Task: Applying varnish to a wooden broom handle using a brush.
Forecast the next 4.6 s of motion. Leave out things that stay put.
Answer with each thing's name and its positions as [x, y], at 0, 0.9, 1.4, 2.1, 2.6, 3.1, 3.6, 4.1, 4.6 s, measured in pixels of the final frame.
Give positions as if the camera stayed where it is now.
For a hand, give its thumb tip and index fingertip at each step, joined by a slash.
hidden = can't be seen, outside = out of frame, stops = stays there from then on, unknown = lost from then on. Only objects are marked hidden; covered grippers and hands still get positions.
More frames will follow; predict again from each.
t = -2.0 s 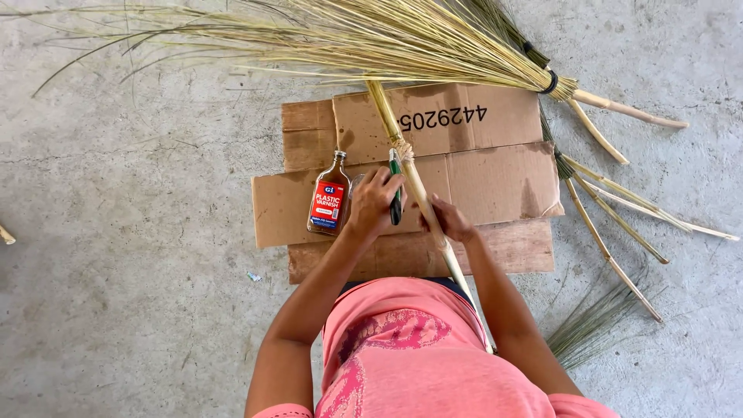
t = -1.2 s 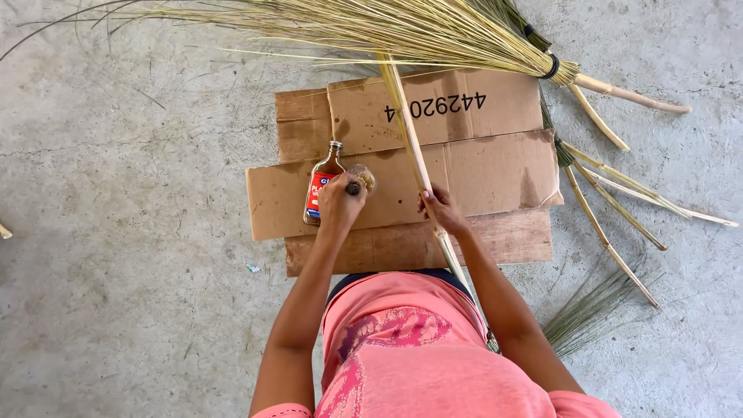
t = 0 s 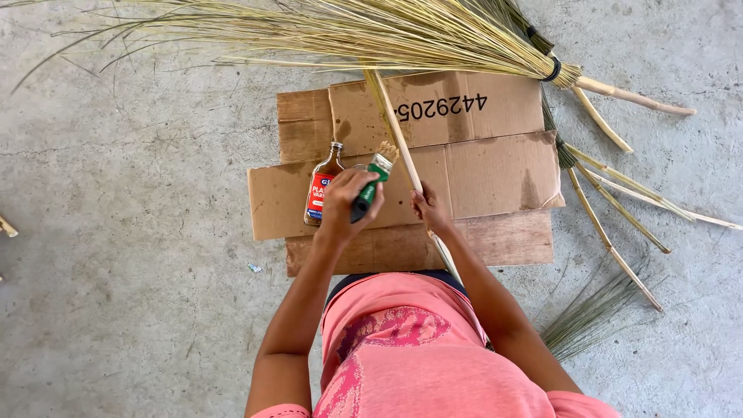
green-handled paintbrush: [375, 178] [401, 178] [394, 178] [373, 172] [387, 184] [381, 186] [381, 182] stops
left hand: [382, 187]/[378, 178] [411, 180]/[406, 177] [401, 174]/[397, 173] [382, 174]/[378, 171] [396, 186]/[391, 185] [388, 186]/[385, 184] [390, 186]/[386, 182] [385, 180]/[381, 177] [389, 180]/[383, 175]

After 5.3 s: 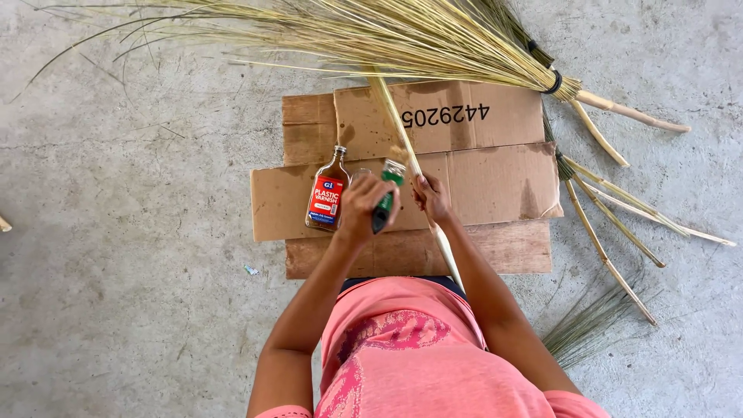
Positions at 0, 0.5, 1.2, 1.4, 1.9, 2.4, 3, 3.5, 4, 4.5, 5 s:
green-handled paintbrush: [389, 188] [396, 183] [363, 185] [359, 186] [353, 191] [392, 175] [384, 165] [390, 176] [394, 179] [389, 159] [401, 155]
left hand: [397, 192]/[393, 188] [407, 187]/[401, 183] [371, 186]/[362, 180] [365, 183]/[357, 183] [358, 185]/[349, 188] [401, 178]/[397, 173] [392, 164]/[389, 162] [398, 176]/[395, 173] [402, 178]/[399, 178] [395, 160]/[395, 150] [413, 158]/[406, 149]
right hand: [420, 174]/[412, 183] [407, 181]/[410, 182] [410, 176]/[414, 178] [407, 175]/[412, 177] [408, 177]/[412, 181] [405, 179]/[415, 174] [403, 186]/[415, 180] [410, 186]/[417, 183] [418, 182]/[408, 192] stops

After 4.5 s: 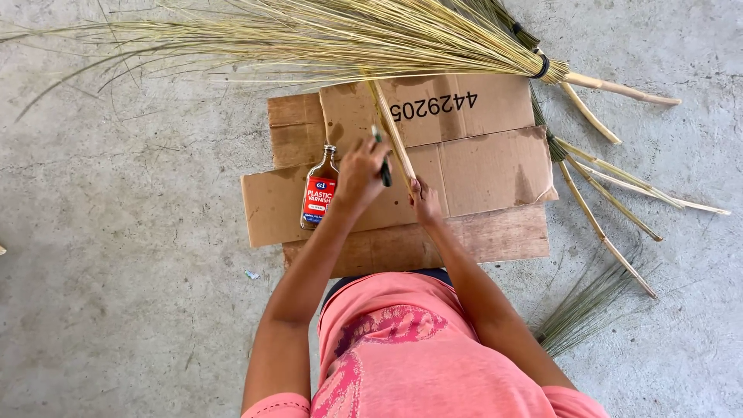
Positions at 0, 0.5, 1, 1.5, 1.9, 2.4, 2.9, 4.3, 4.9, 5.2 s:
green-handled paintbrush: [381, 156] [393, 151] [383, 161] [383, 173] [369, 168] [376, 177] [354, 186] [377, 168] [376, 151] [381, 137]
left hand: [387, 156]/[386, 147] [405, 153]/[398, 144] [393, 158]/[388, 156] [392, 172]/[387, 174] [377, 169]/[371, 167] [385, 180]/[380, 177] [359, 179]/[349, 187] [385, 169]/[379, 165] [385, 150]/[380, 146] [394, 140]/[388, 130]
right hand: [413, 176]/[406, 184] [413, 175]/[409, 186] [406, 181]/[411, 177] [412, 175]/[408, 186] [402, 181]/[407, 184] [407, 176]/[405, 186] [393, 179]/[400, 168] [406, 170]/[406, 167] [401, 174]/[406, 169] [400, 175]/[406, 169]

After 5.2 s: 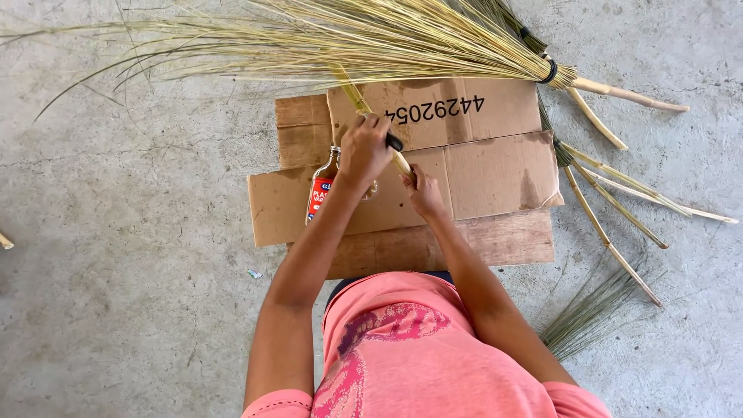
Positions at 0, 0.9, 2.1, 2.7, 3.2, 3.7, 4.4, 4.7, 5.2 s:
green-handled paintbrush: [383, 135] [365, 145] [394, 170] [381, 155] [381, 159] [374, 152] [360, 183] [362, 182] [356, 185]
left hand: [396, 137]/[390, 127] [372, 146]/[368, 143] [398, 167]/[398, 169] [388, 162]/[387, 156] [385, 160]/[385, 155] [381, 157]/[383, 150] [368, 184]/[364, 178] [368, 180]/[359, 180] [365, 183]/[355, 186]
right hand: [401, 173]/[407, 167] [418, 169]/[412, 172] [420, 172]/[414, 171] [426, 173]/[418, 183] [415, 185]/[419, 180] [418, 176]/[419, 176] [406, 170]/[409, 159] [406, 177]/[420, 160] [412, 178]/[421, 165]

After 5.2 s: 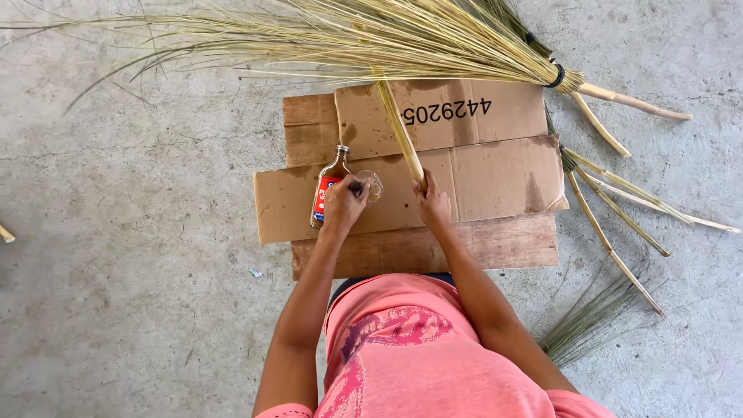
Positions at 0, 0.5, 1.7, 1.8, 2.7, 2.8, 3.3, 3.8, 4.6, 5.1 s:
green-handled paintbrush: [359, 187] [353, 189] [385, 180] [388, 176] [398, 137] [393, 142] [380, 163] [392, 179] [367, 145] [383, 181]
long wooden broom handle: [419, 178] [418, 179] [414, 181] [414, 180] [419, 181] [420, 178] [420, 177] [412, 186] [424, 184] [432, 185]
left hand: [368, 185]/[358, 188] [358, 184]/[350, 187] [394, 182]/[390, 177] [396, 178]/[393, 173] [404, 141]/[402, 135] [401, 140]/[399, 140] [389, 163]/[385, 161] [402, 177]/[398, 175] [373, 145]/[370, 140] [386, 185]/[382, 184]
right hand: [413, 181]/[423, 168] [414, 183]/[421, 181] [410, 191]/[418, 188] [410, 192]/[416, 189] [415, 191]/[428, 182] [417, 189]/[427, 180] [423, 177]/[418, 190] [417, 176]/[414, 191] [432, 211]/[444, 198] [431, 205]/[436, 206]

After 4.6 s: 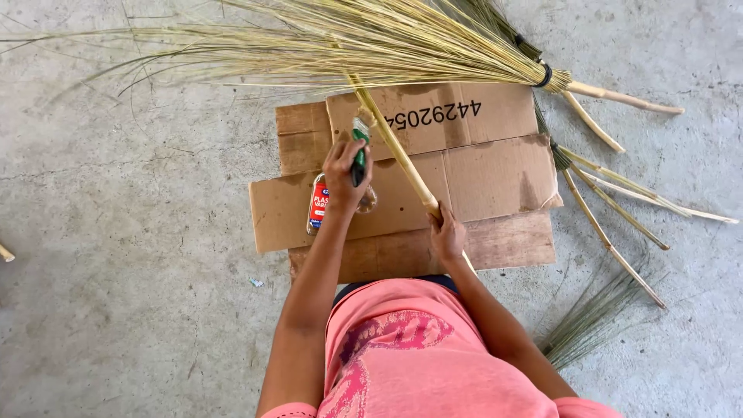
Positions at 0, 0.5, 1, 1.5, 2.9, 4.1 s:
green-handled paintbrush: [360, 149] [377, 184] [381, 173] [380, 170] [394, 180] [368, 159]
left hand: [367, 148]/[363, 143] [380, 187]/[377, 186] [387, 177]/[383, 173] [386, 172]/[383, 171] [400, 180]/[397, 182] [376, 159]/[373, 156]
right hand: [428, 212]/[440, 199] [427, 206]/[432, 207] [433, 202]/[440, 195] [424, 201]/[432, 212] [423, 202]/[426, 199] [422, 202]/[416, 207]

